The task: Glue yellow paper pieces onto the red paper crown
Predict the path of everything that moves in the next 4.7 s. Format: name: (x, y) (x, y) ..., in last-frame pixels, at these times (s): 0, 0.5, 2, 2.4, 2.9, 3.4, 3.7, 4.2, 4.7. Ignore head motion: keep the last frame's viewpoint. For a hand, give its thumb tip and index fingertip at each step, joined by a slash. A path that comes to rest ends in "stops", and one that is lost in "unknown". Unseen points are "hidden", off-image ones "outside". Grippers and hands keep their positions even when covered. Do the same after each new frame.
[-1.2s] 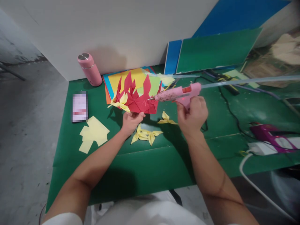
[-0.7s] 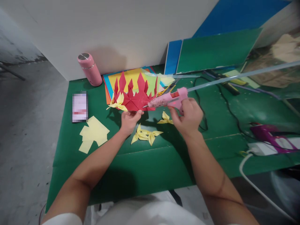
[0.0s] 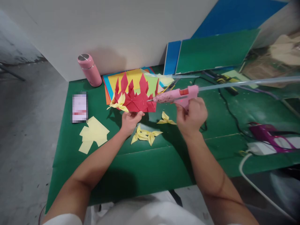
pink hot glue gun: (180, 96) (173, 100) (178, 93) (170, 102) stops
yellow origami butterfly: (166, 119) (166, 119) (166, 119) (166, 119) (164, 120) (164, 118) (149, 106) (138, 104) (137, 104)
left hand: (145, 111)/(142, 113) (143, 110)/(142, 113) (139, 106)/(135, 108) (139, 105)/(134, 102) (140, 107)/(135, 105) (140, 107)/(136, 105) (140, 108)/(138, 108) (143, 111)/(139, 108) (144, 109)/(139, 106)
right hand: (176, 104)/(177, 101) (166, 107)/(172, 104) (168, 104)/(179, 97) (166, 108)/(174, 104) (167, 123)/(165, 122) (170, 121)/(167, 121) (155, 109)/(152, 110) (144, 106)/(139, 105) (143, 107)/(137, 105)

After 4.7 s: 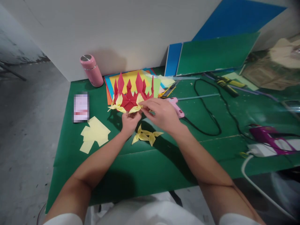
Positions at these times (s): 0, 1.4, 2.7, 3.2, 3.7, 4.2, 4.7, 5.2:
yellow origami butterfly: (138, 104) (140, 106) (143, 110) stops
right hand: (144, 107)/(138, 106) (145, 104)/(139, 108) (149, 101)/(145, 105) (148, 102)/(146, 106) (148, 105)/(145, 108) (146, 106)/(144, 109) (153, 107)/(144, 109) (151, 107)/(143, 109)

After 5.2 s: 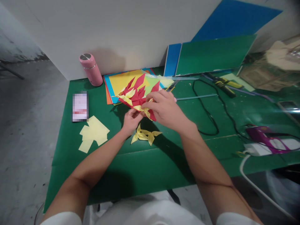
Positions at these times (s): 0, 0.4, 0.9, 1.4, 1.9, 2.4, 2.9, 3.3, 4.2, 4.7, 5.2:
right hand: (150, 106)/(143, 109) (151, 104)/(142, 108) (156, 103)/(144, 106) (160, 104)/(149, 111) (153, 101)/(148, 104) (149, 103)/(148, 106) (150, 104)/(146, 107) (149, 105)/(145, 109) (148, 104)/(146, 109) (148, 104)/(146, 108) (148, 103)/(148, 107)

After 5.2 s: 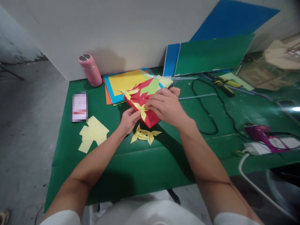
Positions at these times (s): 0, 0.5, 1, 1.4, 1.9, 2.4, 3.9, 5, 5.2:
red paper crown: (140, 99) (140, 99) (138, 98) (136, 97) (133, 98) (131, 96) (134, 99) stops
pink hot glue gun: hidden hidden (164, 103) (164, 103) (164, 103) (167, 103) (162, 94) (163, 93) (165, 92)
yellow origami butterfly: (142, 110) (142, 110) (133, 103) (131, 102) (116, 98) (111, 101) (117, 101) stops
left hand: (143, 111)/(141, 106) (142, 110)/(141, 105) (133, 104)/(132, 100) (142, 113)/(136, 104) (137, 105)/(136, 106) (131, 100)/(131, 109) (140, 105)/(139, 112) stops
right hand: (147, 103)/(147, 107) (149, 103)/(147, 107) (151, 104)/(150, 94) (154, 101)/(147, 97) (165, 92)/(167, 89) (163, 110)/(172, 107) (161, 100)/(166, 94) (163, 100)/(168, 94) (165, 99)/(168, 93)

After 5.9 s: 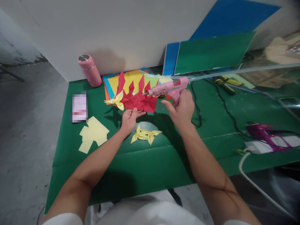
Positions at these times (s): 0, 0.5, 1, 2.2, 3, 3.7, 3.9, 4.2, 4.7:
pink hot glue gun: (171, 88) (166, 90) (176, 88) (176, 99) stops
yellow origami butterfly: (116, 101) (117, 101) (113, 101) (109, 102) (111, 102) (112, 102) (113, 101) stops
yellow origami butterfly: (139, 134) (139, 134) (139, 134) (139, 134) (135, 137) (139, 141) (143, 110) (137, 104) (136, 105)
left hand: (138, 104)/(138, 111) (138, 104)/(140, 111) (134, 102)/(135, 109) (130, 101)/(131, 108) (132, 101)/(133, 109) (133, 101)/(133, 109) (134, 102)/(134, 109) (136, 105)/(136, 106) (138, 105)/(138, 107)
right hand: (162, 99)/(170, 93) (164, 98)/(166, 93) (171, 96)/(177, 89) (153, 119)/(154, 121) (137, 135)/(138, 137) (140, 136)/(141, 139) (147, 110)/(145, 113) (143, 102)/(137, 105) (139, 104)/(137, 107)

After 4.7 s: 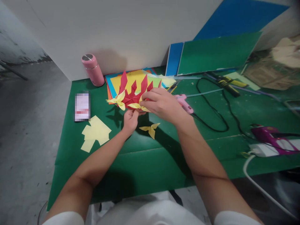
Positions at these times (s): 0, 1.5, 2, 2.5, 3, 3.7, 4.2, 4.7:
red paper crown: (134, 97) (136, 97) (136, 97) (137, 97) (137, 97) (138, 98) (140, 97) (141, 96)
yellow origami butterfly: (118, 101) (120, 99) (120, 98) (121, 99) (121, 99) (123, 97) (127, 97) (130, 99)
yellow origami butterfly: (140, 105) (141, 106) (141, 106) (141, 106) (141, 107) (141, 107) (143, 109) (144, 111)
left hand: (142, 105)/(141, 107) (144, 107)/(140, 105) (143, 106)/(140, 103) (144, 106)/(141, 103) (144, 105)/(141, 103) (145, 106)/(139, 101) (147, 108)/(141, 104) (150, 111)/(143, 104)
right hand: (143, 104)/(141, 107) (146, 100)/(143, 103) (144, 100)/(143, 104) (144, 100)/(142, 103) (144, 100)/(144, 104) (150, 100)/(145, 98) (153, 104)/(145, 101) (145, 97)/(144, 89)

